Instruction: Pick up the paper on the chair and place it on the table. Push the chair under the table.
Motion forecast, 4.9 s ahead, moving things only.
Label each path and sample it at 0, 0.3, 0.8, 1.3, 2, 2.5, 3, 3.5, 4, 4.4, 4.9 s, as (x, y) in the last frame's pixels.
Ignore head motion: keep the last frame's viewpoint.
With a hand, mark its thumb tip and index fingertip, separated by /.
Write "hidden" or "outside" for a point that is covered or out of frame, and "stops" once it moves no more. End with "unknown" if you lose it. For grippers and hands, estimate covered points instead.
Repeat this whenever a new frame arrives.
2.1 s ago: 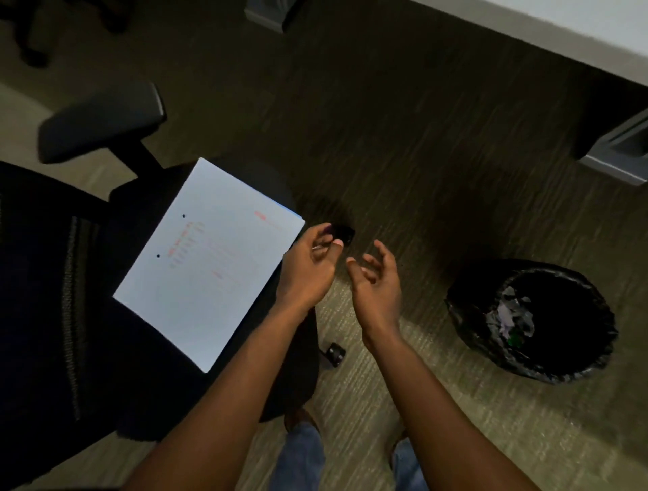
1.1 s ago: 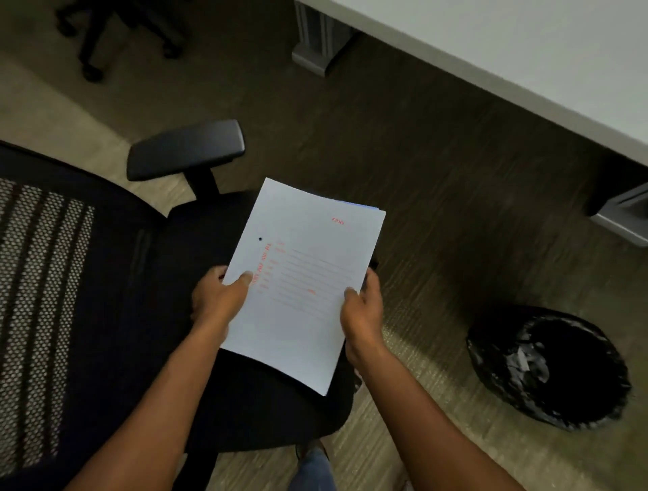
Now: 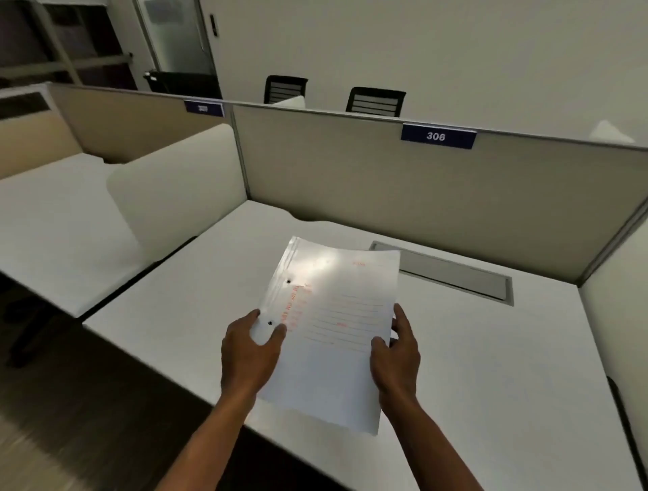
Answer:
white paper folder with red print: (328, 329) (330, 249) (328, 248) (328, 249) (333, 251) stops
left hand: (282, 323)/(260, 308) (303, 257)/(285, 239) (313, 259)/(304, 242) (307, 263)/(305, 249) (315, 254)/(312, 240) (340, 206)/(333, 184) (392, 168)/(373, 102) (581, 114)/outside unknown
right hand: (377, 340)/(393, 302) (350, 259)/(367, 245) (335, 265)/(351, 253) (333, 273)/(349, 254) (342, 263)/(360, 246) (366, 212)/(386, 188) (462, 187)/(514, 113) outside unknown

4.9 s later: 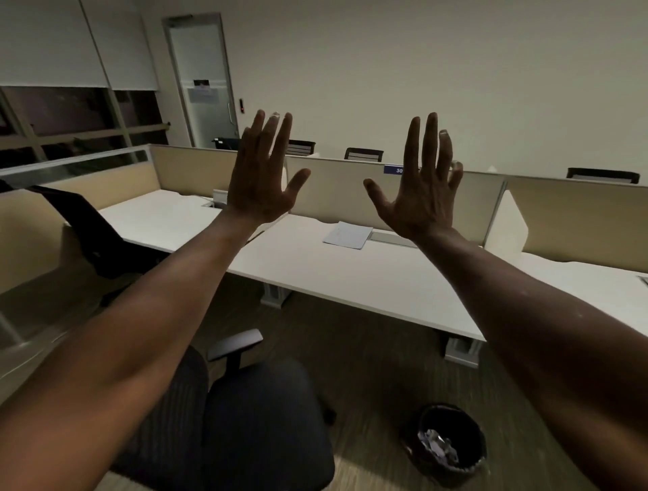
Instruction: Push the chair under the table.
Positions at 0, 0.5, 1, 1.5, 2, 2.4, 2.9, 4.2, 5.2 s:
black mesh office chair: (233, 425) (233, 425) (233, 425) (233, 425) (236, 417) (248, 404) (273, 394) (336, 358) (348, 342)
left hand: (305, 166)/(282, 118) (190, 212)/(166, 149) (93, 295)/(91, 241) (97, 336)/(117, 300) (115, 362)/(144, 335) (137, 363)/(166, 338) (176, 354)/(202, 320) (299, 305)/(281, 305) (320, 275)/(312, 277)
right hand: (368, 179)/(419, 123) (278, 237)/(349, 178) (106, 314)/(182, 272) (65, 357)/(126, 337) (74, 393)/(130, 390) (105, 390)/(154, 389) (185, 382)/(228, 364) (323, 307)/(347, 317) (342, 278)/(360, 286)

